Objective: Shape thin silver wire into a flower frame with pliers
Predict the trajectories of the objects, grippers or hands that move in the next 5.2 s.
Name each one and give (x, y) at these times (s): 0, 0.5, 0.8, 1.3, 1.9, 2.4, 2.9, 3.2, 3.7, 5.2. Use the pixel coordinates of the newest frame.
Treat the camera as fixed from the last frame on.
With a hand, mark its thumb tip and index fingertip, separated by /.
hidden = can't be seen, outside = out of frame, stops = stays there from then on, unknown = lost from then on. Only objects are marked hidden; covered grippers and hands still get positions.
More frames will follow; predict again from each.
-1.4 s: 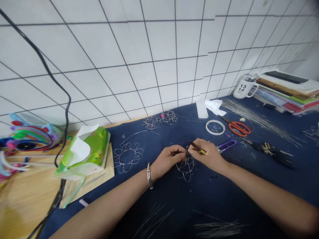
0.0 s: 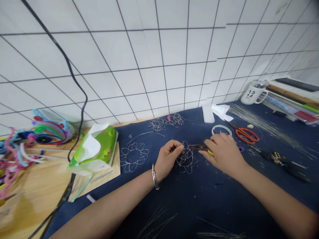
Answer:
right hand: (202, 151)/(207, 147) (201, 152)/(206, 148) (201, 153)/(205, 149) (201, 153)/(204, 148) (200, 153)/(203, 149) (199, 154)/(203, 151) (199, 154)/(205, 154) stops

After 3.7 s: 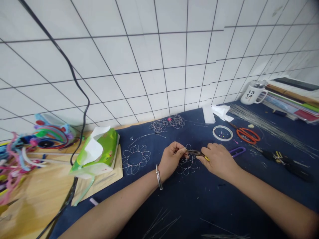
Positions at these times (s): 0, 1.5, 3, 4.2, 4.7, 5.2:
silver wire flower frame: (187, 161) (187, 161) (187, 162) (184, 163) (182, 169) (184, 168)
left hand: (186, 148)/(186, 151) (186, 148)/(185, 151) (186, 149)/(185, 151) (187, 150)/(185, 152) (189, 154)/(187, 156) (189, 155)/(188, 156)
right hand: (200, 156)/(206, 156) (200, 157)/(207, 157) (200, 157)/(207, 157) (200, 158)/(206, 157) (201, 159)/(207, 156) (203, 152)/(210, 149)

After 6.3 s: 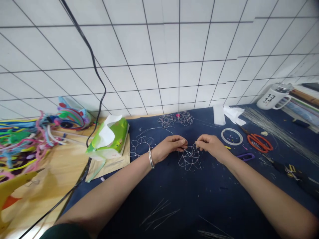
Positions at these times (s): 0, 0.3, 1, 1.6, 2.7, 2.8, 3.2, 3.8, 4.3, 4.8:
silver wire flower frame: (189, 158) (190, 157) (194, 158) (203, 154) (192, 159) (193, 158) stops
left hand: (186, 141)/(188, 143) (186, 143)/(186, 145) (192, 148)/(191, 149) (190, 148)/(191, 143) (188, 149)/(189, 144) (186, 146)/(187, 141) (192, 158)/(195, 155) (189, 152)/(192, 152) (190, 148)/(195, 146) (192, 148)/(194, 147)
right hand: (198, 143)/(197, 146) (198, 142)/(197, 144) (193, 150)/(191, 148) (203, 141)/(200, 142) (201, 147)/(197, 148) (201, 146)/(198, 148) (201, 147)/(197, 148) (201, 146)/(198, 147) (199, 146)/(196, 148) (201, 146)/(196, 146)

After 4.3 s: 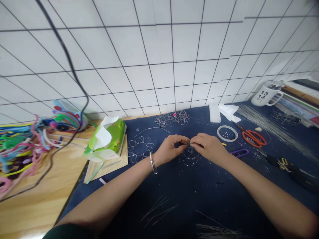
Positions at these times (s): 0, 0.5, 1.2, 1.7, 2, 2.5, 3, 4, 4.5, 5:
silver wire flower frame: (189, 155) (190, 155) (189, 151) (189, 151) (191, 153) (191, 155) (195, 156) (197, 154) (195, 153) (195, 152)
left hand: (186, 145)/(190, 143) (187, 145)/(190, 144) (184, 143)/(186, 140) (186, 144)/(188, 141) (187, 146)/(189, 141) (187, 147)/(189, 145) (188, 148)/(188, 148) (194, 158)/(199, 154) (196, 157)/(201, 152) (194, 157)/(201, 152)
right hand: (194, 143)/(192, 145) (196, 143)/(192, 143) (200, 147)/(190, 139) (195, 143)/(191, 143) (195, 143)/(191, 144) (194, 144)/(191, 143) (196, 143)/(190, 143) stops

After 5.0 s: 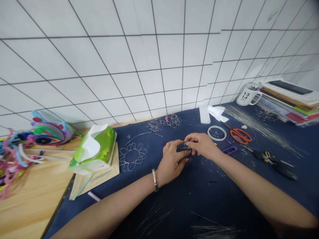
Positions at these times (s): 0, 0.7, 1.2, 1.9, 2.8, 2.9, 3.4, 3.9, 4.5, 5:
silver wire flower frame: (186, 153) (190, 157) (184, 163) (185, 157) (183, 158) (182, 158) (180, 157) (181, 157) stops
left hand: (186, 159)/(192, 153) (185, 161)/(191, 156) (180, 157)/(181, 152) (179, 154)/(179, 151) (181, 151)/(182, 149) (179, 150)/(182, 149) (178, 147)/(178, 148) (178, 149)/(179, 150) (179, 151)/(181, 152) (178, 151)/(180, 153)
right hand: (188, 144)/(185, 143) (189, 144)/(187, 144) (188, 150)/(185, 149) (189, 146)/(186, 146) (187, 147)/(184, 148) (187, 147)/(183, 147) (190, 144)/(188, 144) (190, 153)/(185, 150) (195, 152)/(184, 151) (192, 152)/(184, 150)

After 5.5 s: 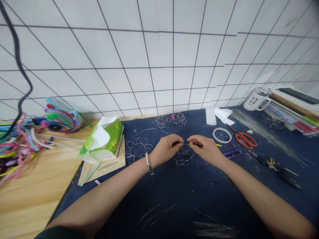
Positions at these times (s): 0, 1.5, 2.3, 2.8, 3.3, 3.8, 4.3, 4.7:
silver wire flower frame: (184, 154) (187, 157) (185, 161) (186, 158) (186, 158) (189, 159) (191, 154) (192, 149)
left hand: (181, 144)/(184, 145) (181, 150)/(188, 146) (182, 150)/(189, 150) (183, 148)/(189, 145) (184, 149)/(189, 146) (187, 152)/(192, 150) (184, 154)/(188, 152) (190, 164)/(190, 166)
right hand: (193, 145)/(188, 142) (196, 147)/(194, 144) (191, 157)/(188, 155) (196, 151)/(192, 148) (194, 151)/(190, 147) (197, 151)/(191, 150) (200, 150)/(194, 149) (204, 146)/(199, 145)

